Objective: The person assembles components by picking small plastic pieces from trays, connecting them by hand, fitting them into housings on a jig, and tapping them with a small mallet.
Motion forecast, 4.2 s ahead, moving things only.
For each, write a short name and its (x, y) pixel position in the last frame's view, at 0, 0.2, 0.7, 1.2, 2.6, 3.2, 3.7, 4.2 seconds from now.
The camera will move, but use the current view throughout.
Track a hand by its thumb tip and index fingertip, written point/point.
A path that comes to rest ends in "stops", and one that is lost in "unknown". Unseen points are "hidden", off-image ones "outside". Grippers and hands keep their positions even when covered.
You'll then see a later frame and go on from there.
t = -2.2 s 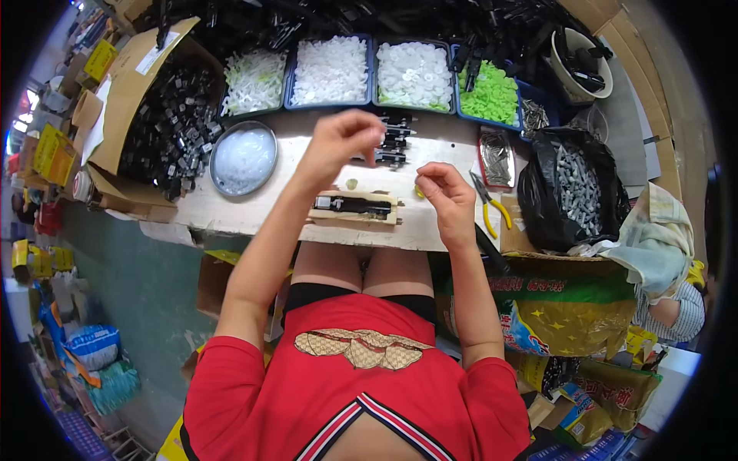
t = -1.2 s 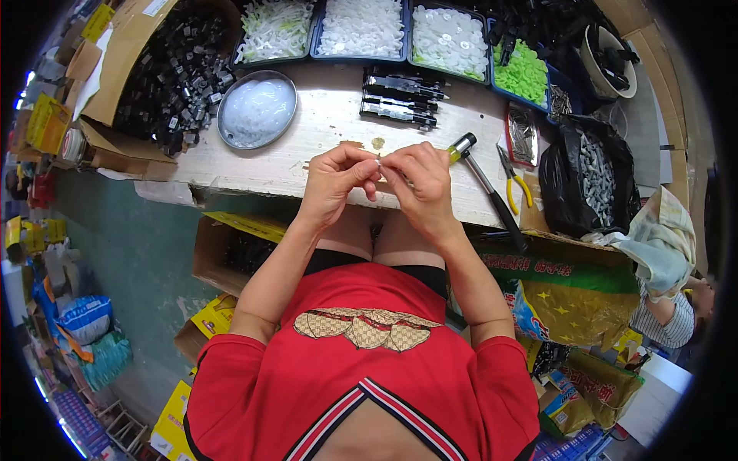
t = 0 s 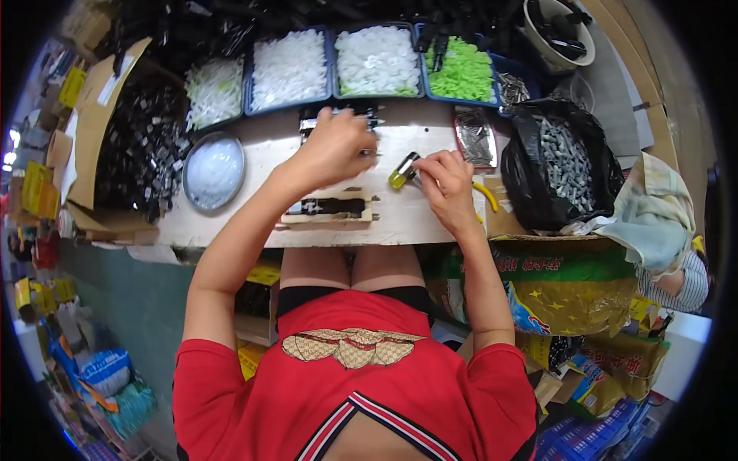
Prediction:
small green plastic piece: hidden hidden hidden (429, 74) (339, 216) (331, 210) (327, 207) hidden
left hand: (369, 164)/(366, 156) (435, 89)/(430, 83) (428, 77)/(427, 73) (433, 64)/(431, 65) (335, 223)/(329, 213) (325, 216)/(324, 210) (314, 208)/(312, 202) (322, 212)/(318, 207)
right hand: (425, 173)/(418, 167) (453, 174)/(449, 168) (475, 136)/(471, 132) (472, 142)/(469, 138) (340, 197)/(339, 193) (343, 208)/(340, 199) (343, 206)/(341, 201) (336, 206)/(336, 203)

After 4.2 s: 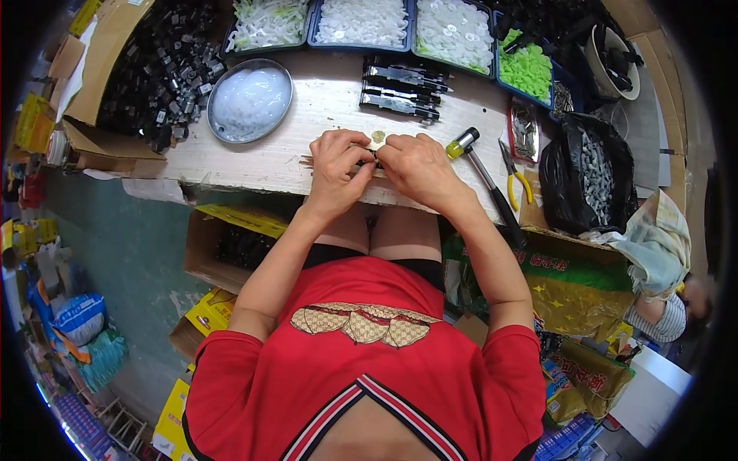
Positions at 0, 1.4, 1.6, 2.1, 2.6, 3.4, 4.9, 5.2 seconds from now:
white plastic rod: hidden hidden hidden (235, 3) (227, 28) (218, 94) (382, 153) (383, 150)
gray plastic cylinder: hidden hidden hidden hidden hidden (597, 183) (396, 158) (405, 160)
left hand: (370, 167)/(368, 161) (278, 32)/(270, 21) (258, 15)/(252, 7) (235, 3)/(236, 1) (223, 27)/(227, 16) (218, 106)/(217, 101) (373, 140)/(375, 140) (371, 139)/(372, 138)
right hand: (389, 164)/(389, 161) (593, 185)/(602, 175) (595, 185)/(601, 176) (593, 184)/(600, 174) (593, 184)/(601, 175) (595, 186)/(602, 174) (407, 168)/(404, 157) (420, 171)/(418, 158)

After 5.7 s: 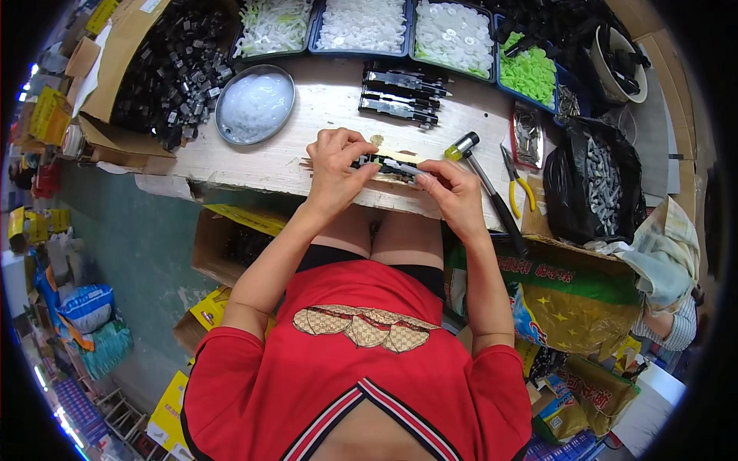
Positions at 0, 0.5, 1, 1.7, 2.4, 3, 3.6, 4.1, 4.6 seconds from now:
small yellow-faced mallet: (489, 188) (489, 188) (489, 188) (489, 188) (489, 188) (489, 188) (486, 185) (458, 205) (453, 207)
black plastic housing cover: hidden hidden hidden hidden (408, 145) (386, 162) stops
left hand: (373, 170)/(373, 152) (374, 171)/(374, 156) (376, 168)/(374, 165) (368, 175)/(365, 172) (379, 169)/(384, 139) (347, 168)/(363, 152) (339, 166)/(377, 160) (344, 164)/(378, 162) (347, 161)/(381, 161)
right hand: (421, 179)/(421, 169) (412, 174)/(412, 166) (416, 170)/(424, 171) (508, 26)/(512, 28) (397, 165)/(399, 135) (455, 162)/(457, 147) (479, 179)/(483, 166) (434, 188)/(438, 170) (423, 184)/(433, 181)

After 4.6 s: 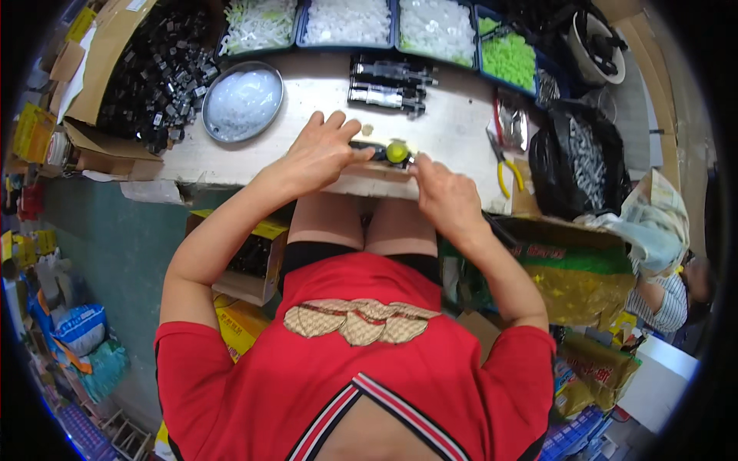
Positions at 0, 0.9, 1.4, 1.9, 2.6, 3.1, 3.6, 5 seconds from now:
small yellow-faced mallet: (447, 191) (426, 149) (407, 151) (484, 174) stops
black plastic housing: (377, 157) (377, 157) (377, 157) (380, 158) (402, 89) (400, 97) (396, 91) (396, 91)
black plastic housing cover: (377, 151) (369, 151) (358, 146) (382, 152) (405, 83) (401, 92) (396, 87) (396, 87)
left hand: (340, 153)/(373, 151) (339, 159)/(352, 133) (371, 196)/(383, 174) (354, 158)/(370, 142) (380, 96)/(395, 87) (377, 109)/(396, 91) (230, 119)/(230, 112) (343, 178)/(344, 137)
right hand: (416, 171)/(425, 167) (395, 125)/(399, 127) (370, 134)/(377, 133) (469, 154)/(472, 147) (465, 61)/(461, 57) outside outside (394, 170)/(388, 149)

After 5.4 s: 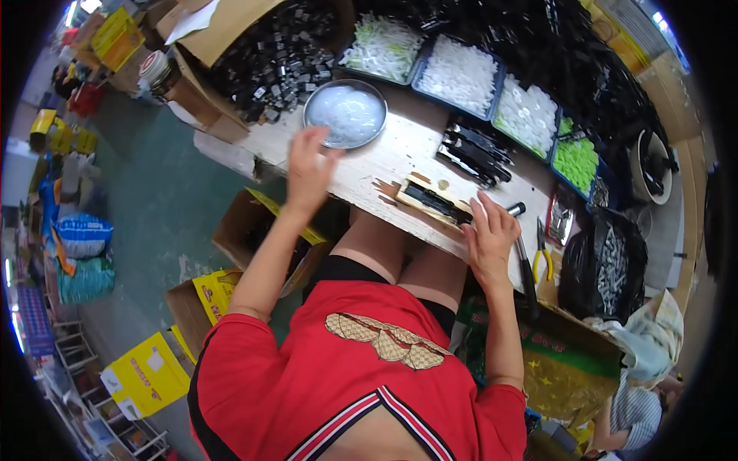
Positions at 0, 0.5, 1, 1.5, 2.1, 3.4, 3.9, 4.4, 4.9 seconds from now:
small black and silver block: hidden (261, 115) (384, 168) (413, 187) stops
small white plastic wheel: hidden hidden hidden hidden hidden (450, 81) (444, 211) (444, 213) (434, 203)
left hand: (340, 156)/(329, 131) (275, 129)/(269, 117) (372, 172)/(377, 157) (410, 191)/(414, 178) (416, 178)/(417, 170) (451, 83)/(453, 78) (442, 216)/(451, 184) (440, 218)/(450, 181) (429, 207)/(438, 196)
right hand: (465, 227)/(471, 203) (472, 229)/(477, 214) (473, 227)/(476, 216) (473, 229)/(475, 221) (536, 219)/(539, 210) (563, 213)/(562, 210) (464, 207)/(460, 200) (452, 207)/(449, 201) (442, 211)/(445, 204)

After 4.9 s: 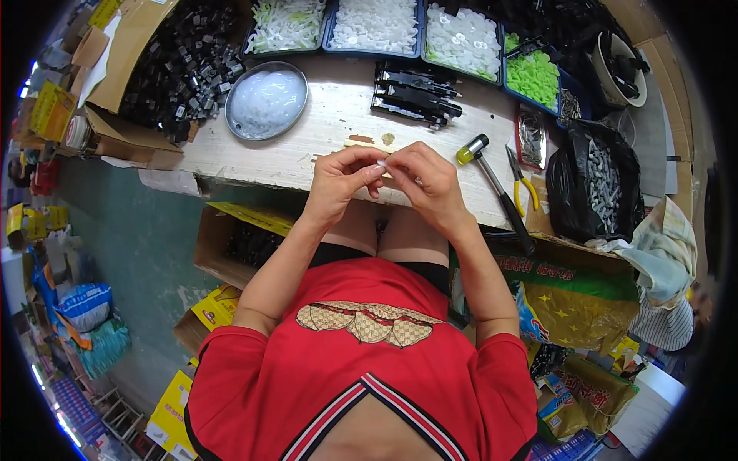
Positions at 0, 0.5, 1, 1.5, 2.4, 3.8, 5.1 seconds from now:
small white plastic wheel: (382, 164) (362, 155) (368, 157) (374, 159) (374, 159) hidden hidden
white plastic gear: hidden hidden hidden hidden (443, 98) (396, 179) (375, 157)
left hand: (380, 170)/(386, 154) (357, 150)/(359, 138) (374, 156)/(366, 145) (426, 58)/(426, 52) (449, 98)/(448, 91) (389, 181)/(395, 171) (374, 171)/(379, 151)
right hand: (394, 170)/(395, 162) (386, 157)/(388, 154) (396, 151)/(398, 147) (448, 165)/(449, 161) (461, 163)/(462, 157) (405, 164)/(404, 164) (393, 169)/(391, 160)

